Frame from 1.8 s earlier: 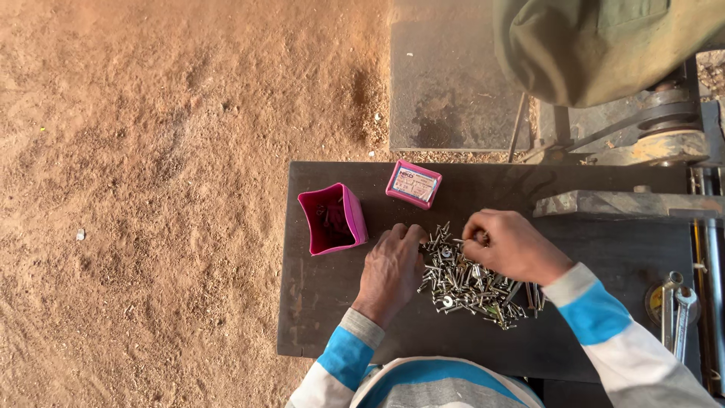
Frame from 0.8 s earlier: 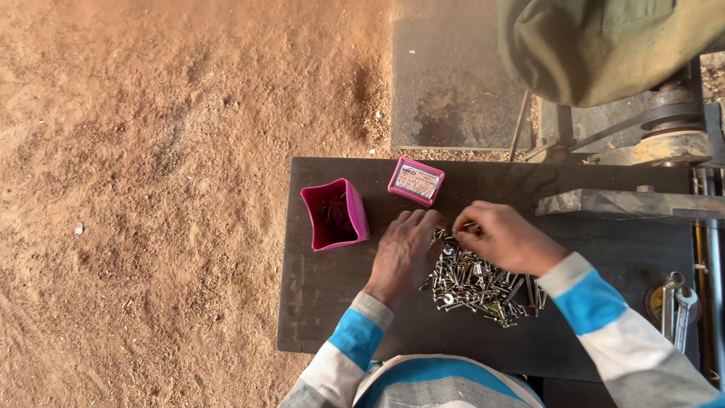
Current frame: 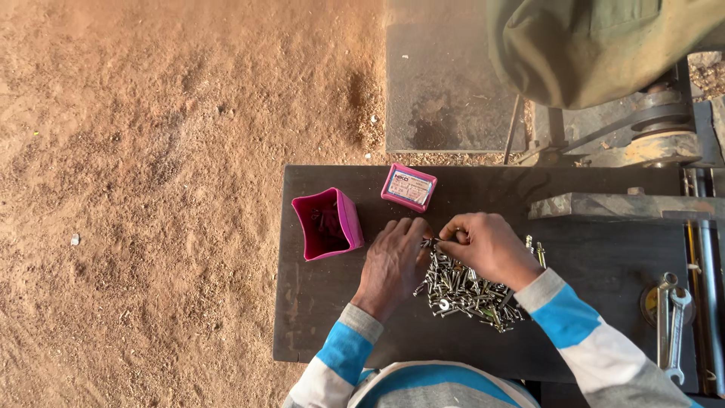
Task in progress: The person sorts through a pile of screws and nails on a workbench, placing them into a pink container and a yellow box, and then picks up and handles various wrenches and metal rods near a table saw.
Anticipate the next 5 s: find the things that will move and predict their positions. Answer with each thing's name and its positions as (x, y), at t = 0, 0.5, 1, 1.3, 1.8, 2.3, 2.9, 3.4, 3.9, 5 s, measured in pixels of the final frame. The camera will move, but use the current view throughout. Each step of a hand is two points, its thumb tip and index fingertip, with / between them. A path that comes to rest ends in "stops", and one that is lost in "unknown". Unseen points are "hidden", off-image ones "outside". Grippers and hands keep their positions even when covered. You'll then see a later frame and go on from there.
open pink plastic container: (327, 223) (327, 223) (327, 223) (327, 223) (327, 223) (327, 223) (327, 223) (327, 223) (343, 225) (334, 205)
handful of screws: hidden hidden hidden hidden (464, 258) (467, 256) (493, 248) (500, 243) (359, 207) hidden
left hand: (425, 253)/(427, 234) (423, 257)/(426, 236) (424, 254)/(424, 238) (422, 250)/(424, 235) (454, 266)/(455, 251) (468, 271)/(463, 249) (461, 265)/(459, 251) (368, 259)/(289, 175) (378, 251)/(338, 183) (420, 276)/(412, 239)
right hand: (443, 246)/(450, 239) (442, 259)/(455, 249) (450, 256)/(461, 250) (451, 242)/(454, 234) (469, 232)/(448, 254) (475, 235)/(459, 250) (470, 251)/(465, 253) (478, 255)/(475, 247) (333, 216)/(332, 195) (435, 270)/(423, 241)

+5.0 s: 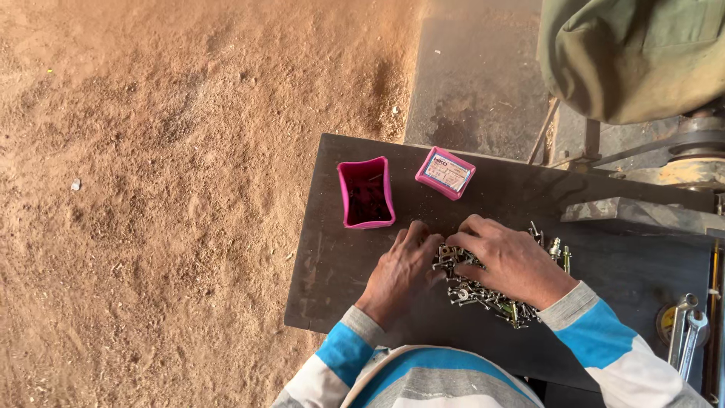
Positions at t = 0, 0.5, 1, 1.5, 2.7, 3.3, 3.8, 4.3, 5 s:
left hand: (442, 277)/(440, 238) (427, 266)/(429, 248) (429, 262)/(432, 252) (430, 271)/(429, 256) (416, 200)/(410, 197) (460, 281)/(454, 266) (440, 267)/(441, 249) (450, 273)/(445, 255) (456, 280)/(454, 263)
right hand: (459, 273)/(451, 242) (463, 260)/(460, 248) (479, 252)/(475, 243) (486, 252)/(482, 249) (452, 205)/(452, 198) (475, 229)/(472, 214) (457, 261)/(457, 242) (464, 264)/(469, 250) (402, 193)/(406, 186)

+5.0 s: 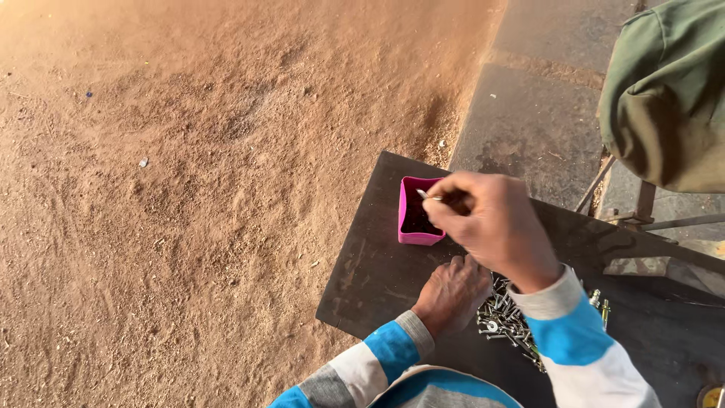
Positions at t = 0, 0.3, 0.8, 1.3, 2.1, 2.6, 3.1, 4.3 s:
open pink plastic container: (419, 212) (419, 212) (419, 212) (419, 212) (419, 212) (419, 212) (396, 231) (380, 219)
left hand: (476, 295)/(474, 278) (474, 277)/(474, 262) (464, 281)/(463, 252) (489, 289)/(490, 255) (470, 228)/(465, 201) (459, 263)/(433, 194) (416, 257)/(387, 184) (447, 285)/(444, 276)
right hand: (434, 205)/(437, 199) (487, 203)/(486, 196) (474, 273)/(479, 260) (489, 286)/(500, 272) (542, 271)/(549, 267) (508, 289)/(516, 283) (446, 227)/(449, 218) (496, 287)/(501, 266)

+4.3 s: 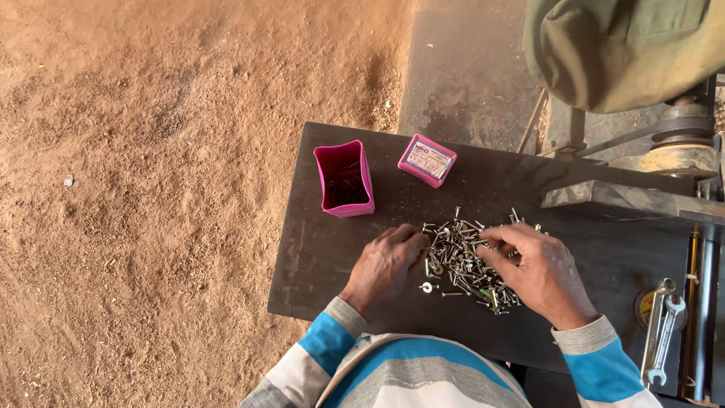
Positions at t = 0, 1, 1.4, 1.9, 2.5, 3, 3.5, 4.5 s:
open pink plastic container: (344, 178) (344, 178) (344, 178) (344, 178) (344, 178) (394, 210) (388, 216) (359, 180)
handful of screws: hidden (483, 246) (490, 249) (485, 255) (493, 242) (424, 182) hidden hidden
left hand: (428, 255)/(425, 246) (421, 240)/(431, 236) (437, 239)/(451, 236) (470, 256)/(486, 244) (420, 265)/(385, 214) (418, 241)/(391, 167) (410, 247)/(382, 169) (446, 294)/(436, 243)
right hand: (476, 253)/(481, 231) (486, 250)/(474, 233) (512, 232)/(482, 232) (493, 234)/(468, 234) (507, 214)/(490, 216) (459, 142)/(433, 169) (414, 169)/(393, 171) (499, 301)/(532, 261)

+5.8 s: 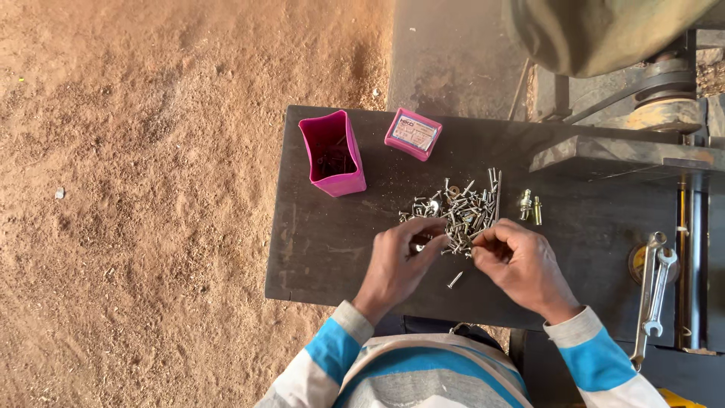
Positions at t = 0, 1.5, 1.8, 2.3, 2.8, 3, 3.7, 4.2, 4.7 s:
long thin metal rod: (498, 198) (498, 198) (498, 198) (494, 199) (586, 224) (582, 226) (561, 233) stops
short metal rod: (487, 233) (487, 233) (487, 233) (485, 229) (560, 241) stops
handful of screws: hidden hidden hidden hidden hidden hidden hidden (458, 221) (493, 245)
left hand: (446, 238)/(443, 222) (424, 268)/(407, 203) (423, 253)/(408, 200) (424, 247)/(413, 197) (421, 244)/(410, 206) (427, 246)/(416, 201) (422, 241)/(422, 215) (430, 224)/(431, 211) (487, 247)/(491, 232)
right hand: (475, 253)/(479, 248) (507, 210)/(518, 188) (497, 202)/(506, 200) (495, 203)/(505, 206) (578, 224)/(591, 225) (543, 223)/(555, 210) (446, 232)/(445, 218) (467, 215)/(458, 212) (499, 210)/(492, 219)

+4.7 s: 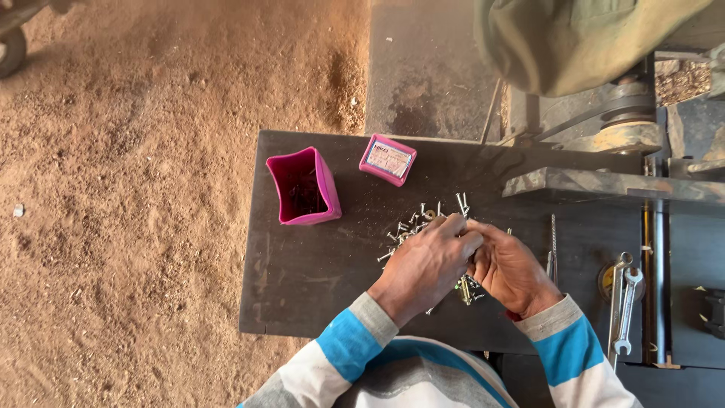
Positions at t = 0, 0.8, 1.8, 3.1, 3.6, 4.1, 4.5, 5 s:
open pink plastic container: (304, 186) (304, 186) (316, 196) (289, 181) stops
handful of screws: (471, 258) hidden (345, 174) hidden hidden hidden hidden hidden
handful of screws: hidden hidden hidden hidden (431, 236) (431, 229) (455, 231) hidden
left hand: (466, 261)/(471, 247) (472, 269)/(468, 257) (356, 222)/(308, 154) (412, 270)/(403, 207) (418, 254)/(416, 220) (423, 240)/(425, 220) (445, 242)/(449, 219) (482, 252)/(491, 225)
right hand: (475, 222)/(469, 231) (472, 231)/(462, 236) (380, 122)/(355, 151) (446, 231)/(441, 198) (427, 258)/(420, 209) (434, 243)/(429, 213) (475, 215)/(450, 214) (488, 211)/(477, 212)

